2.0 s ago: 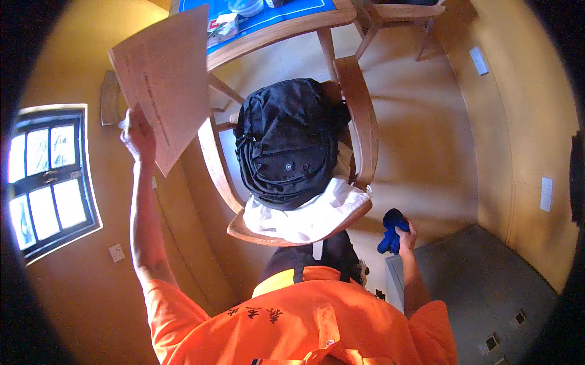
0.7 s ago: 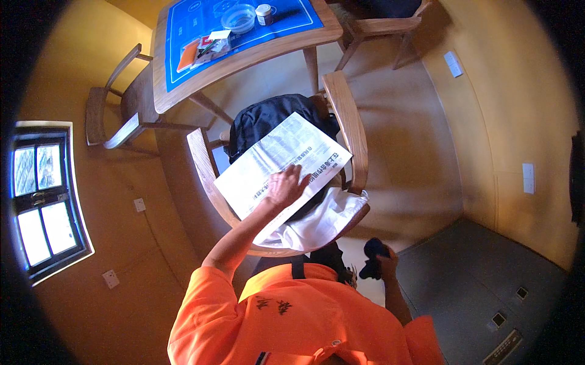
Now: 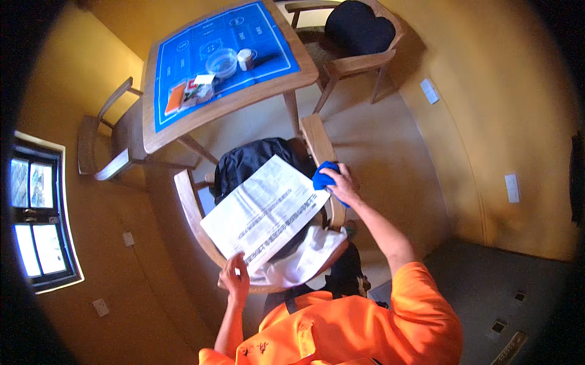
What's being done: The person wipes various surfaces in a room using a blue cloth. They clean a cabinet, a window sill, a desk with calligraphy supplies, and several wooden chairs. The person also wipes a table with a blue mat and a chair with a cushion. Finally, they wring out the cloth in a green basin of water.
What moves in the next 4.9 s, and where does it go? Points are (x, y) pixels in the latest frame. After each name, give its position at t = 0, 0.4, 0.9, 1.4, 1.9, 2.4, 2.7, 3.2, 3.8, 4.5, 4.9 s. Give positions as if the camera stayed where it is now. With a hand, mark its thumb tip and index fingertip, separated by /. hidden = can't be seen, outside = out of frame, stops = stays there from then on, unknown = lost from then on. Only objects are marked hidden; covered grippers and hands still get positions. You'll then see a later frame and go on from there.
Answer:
blue cloth: (326, 178) (301, 129) (395, 184) (436, 161) (436, 136) (440, 93) (420, 49) (393, 21) (387, 21) (376, 18) (370, 11)
wooden armchair with dark cushion: (346, 46) (346, 46) (346, 46) (346, 46) (346, 46) (346, 46) (345, 42) (344, 45) (339, 54) (332, 47) (326, 58)
left hand: (239, 259)/(241, 254) (316, 269)/(315, 265) (369, 205)/(369, 201) (383, 115)/(380, 113) (387, 84)/(385, 84) (399, 54)/(389, 46) (398, 53)/(386, 49) (385, 68)/(372, 66) (368, 86)/(368, 99) (359, 81)/(361, 92) (358, 87)/(360, 103)
right hand: (331, 184)/(324, 171) (303, 132)/(301, 119) (394, 177)/(391, 169) (439, 156)/(436, 148) (438, 134)/(436, 129) (442, 89)/(438, 85) (421, 43)/(416, 43) (378, 11)/(379, 20) (374, 18)/(373, 22) (362, 17)/(360, 20) (364, 11)/(358, 18)

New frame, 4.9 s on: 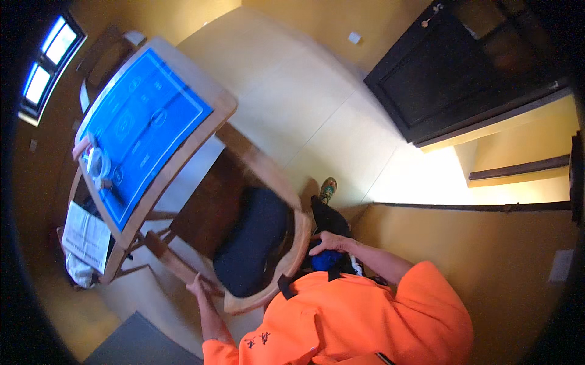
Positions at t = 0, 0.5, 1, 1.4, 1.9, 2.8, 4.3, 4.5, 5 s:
blue cloth: (324, 258) (350, 213) (411, 192) (422, 179) (443, 181) (467, 221) (508, 264) (506, 273) (505, 294)
wooden armchair with dark cushion: (234, 222) (224, 231) (224, 231) hidden hidden hidden hidden hidden hidden
left hand: (199, 271)/(190, 276) (214, 292)/(204, 295) (237, 163)/(231, 160) (340, 97)/(336, 98) (431, 118)/(431, 120) (472, 194)/(470, 196) (508, 265)/(506, 264) (506, 273)/(504, 273) (509, 294)/(508, 295)
right hand: (311, 252)/(305, 243) (359, 218)/(345, 211) (412, 195)/(414, 186) (421, 179)/(423, 180) (446, 183)/(447, 193) (469, 219)/(468, 226) (508, 269)/(506, 267) (507, 274)/(504, 274) (502, 299)/(501, 295)

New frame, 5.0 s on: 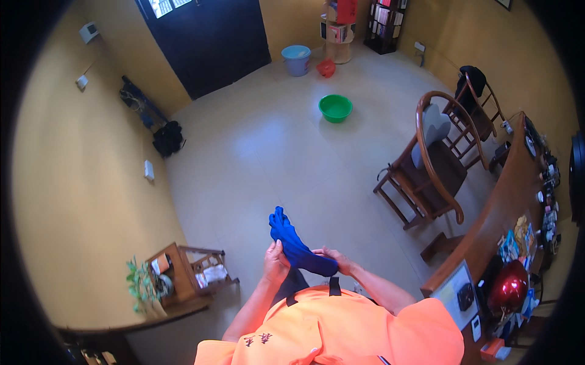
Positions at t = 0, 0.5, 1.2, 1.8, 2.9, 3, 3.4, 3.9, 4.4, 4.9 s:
blue cloth: (295, 248) (288, 134) (315, 81) (344, 87) (336, 115) (335, 117) (336, 103) stops
left hand: (277, 238)/(286, 236) (271, 120)/(282, 124) (304, 80)/(310, 84) (304, 78)/(306, 83) (323, 102)/(325, 103) (326, 103)/(329, 102) (332, 109)/(341, 103) (337, 98)/(340, 96) (337, 94)/(343, 93) (338, 96)/(342, 100)
right hand: (323, 247)/(310, 253) (308, 146)/(308, 145) (325, 70)/(319, 75) (356, 85)/(352, 90) (333, 122)/(333, 119) (332, 123)/(332, 121) (337, 103)/(337, 102) (342, 108)/(342, 105) (344, 101)/(336, 101) (335, 104)/(332, 105)

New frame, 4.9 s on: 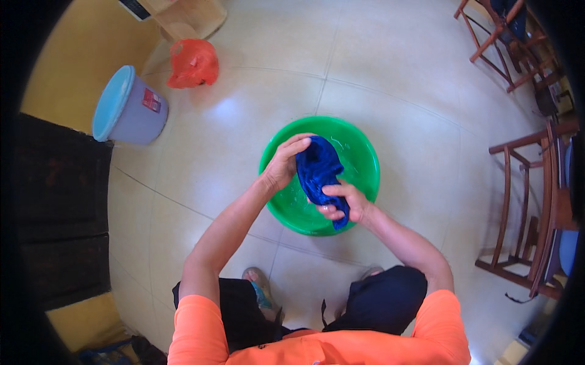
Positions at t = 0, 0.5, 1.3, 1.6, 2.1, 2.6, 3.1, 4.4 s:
blue cloth: (322, 176) (321, 177) (323, 172) (332, 171) (334, 173) (326, 176) (333, 157) (323, 175)
left hand: (308, 144)/(317, 136) (332, 157)/(325, 147) (327, 147)/(317, 139) (321, 127)/(322, 130) (328, 124)/(333, 127) (335, 149)/(329, 146) (325, 142)/(321, 139) (303, 138)/(320, 139)
right hand: (326, 190)/(313, 192) (316, 202)/(320, 196) (312, 210)/(333, 150) (333, 190)/(323, 175) (360, 175)/(317, 175) (315, 195)/(322, 194) (332, 175)/(339, 151) (342, 164)/(309, 172)

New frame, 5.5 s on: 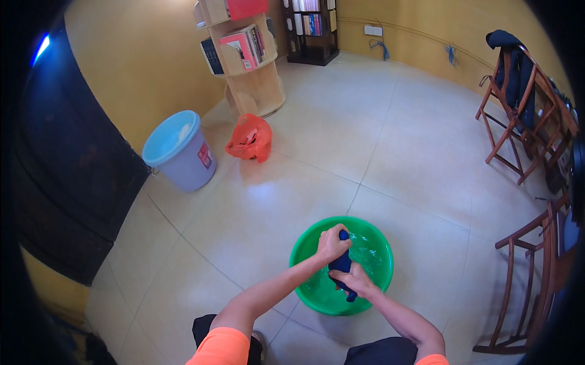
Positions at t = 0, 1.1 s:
blue cloth: (342, 262) (359, 253)
left hand: (348, 241)/(345, 233) (366, 231)/(368, 215)
right hand: (330, 275)/(335, 276) (362, 269)/(351, 260)

